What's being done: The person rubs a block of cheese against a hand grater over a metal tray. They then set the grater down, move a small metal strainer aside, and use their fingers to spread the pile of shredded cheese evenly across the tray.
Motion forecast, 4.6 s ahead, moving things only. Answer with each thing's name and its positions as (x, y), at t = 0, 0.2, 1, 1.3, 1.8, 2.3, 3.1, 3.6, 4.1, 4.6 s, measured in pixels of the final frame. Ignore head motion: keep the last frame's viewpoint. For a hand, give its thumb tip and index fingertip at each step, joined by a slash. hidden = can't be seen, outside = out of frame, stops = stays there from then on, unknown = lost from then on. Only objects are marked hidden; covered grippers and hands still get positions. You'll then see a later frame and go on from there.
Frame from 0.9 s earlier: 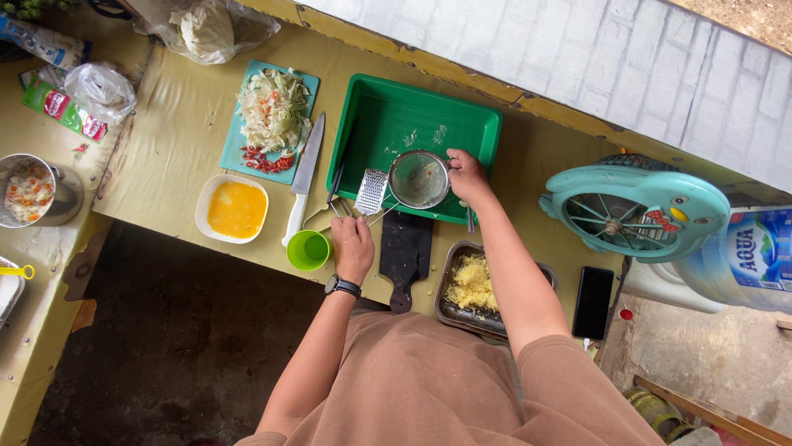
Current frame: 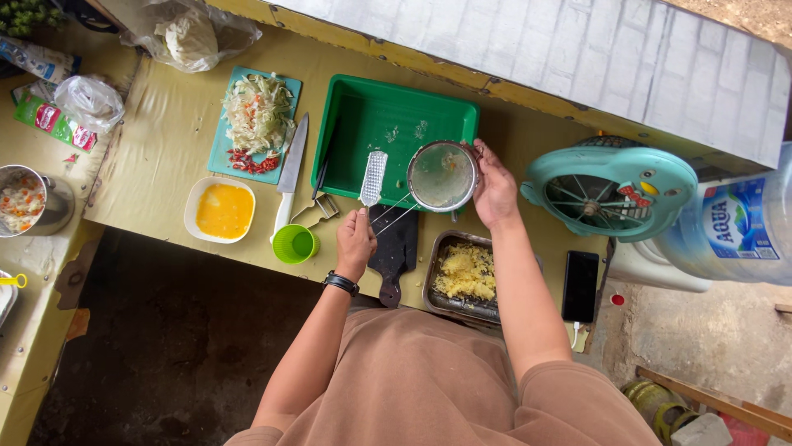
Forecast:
small metal mesh strainer: (442, 176) (465, 198) (491, 251) (478, 261) (472, 263) (441, 227) (410, 175) stops
flat metal hand grater: (372, 178) (399, 196) (424, 220) (414, 225) (466, 267) (437, 228) (409, 178) stops
left hand: (363, 209)/(365, 227) (388, 224)/(390, 242) (416, 250)/(413, 268) (405, 252)/(399, 268) (445, 280)/(436, 282) (413, 247)/(408, 248) (403, 233)/(391, 226) (432, 285)/(425, 266) stops
right hand: (484, 160)/(475, 143) (507, 190)/(496, 177) (537, 243)/(512, 248) (519, 255)/(505, 261) (513, 248)/(504, 256) (512, 247)/(498, 254) (503, 268)/(500, 264) (484, 286)/(494, 269) (482, 267)/(502, 238) (476, 280)/(466, 251)

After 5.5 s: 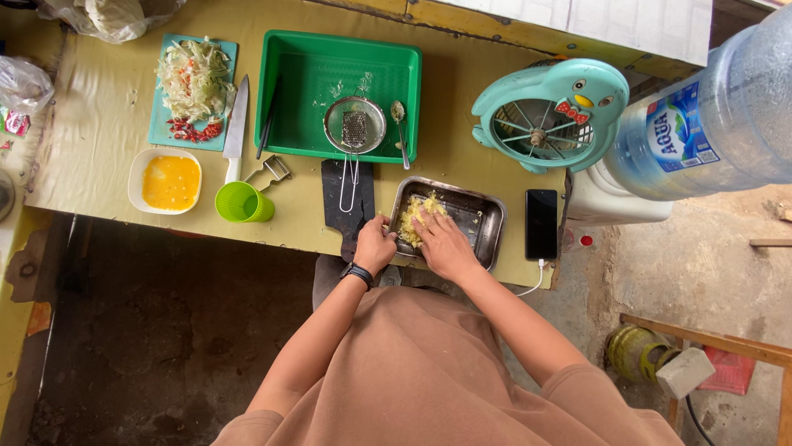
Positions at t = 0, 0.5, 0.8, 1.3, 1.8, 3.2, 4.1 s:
right hand: (425, 246)/(416, 221) (442, 231)/(436, 218) (416, 239)/(438, 212) (399, 247)/(422, 217) (413, 216)/(425, 188) (430, 223)/(418, 212) (413, 233)/(423, 204)

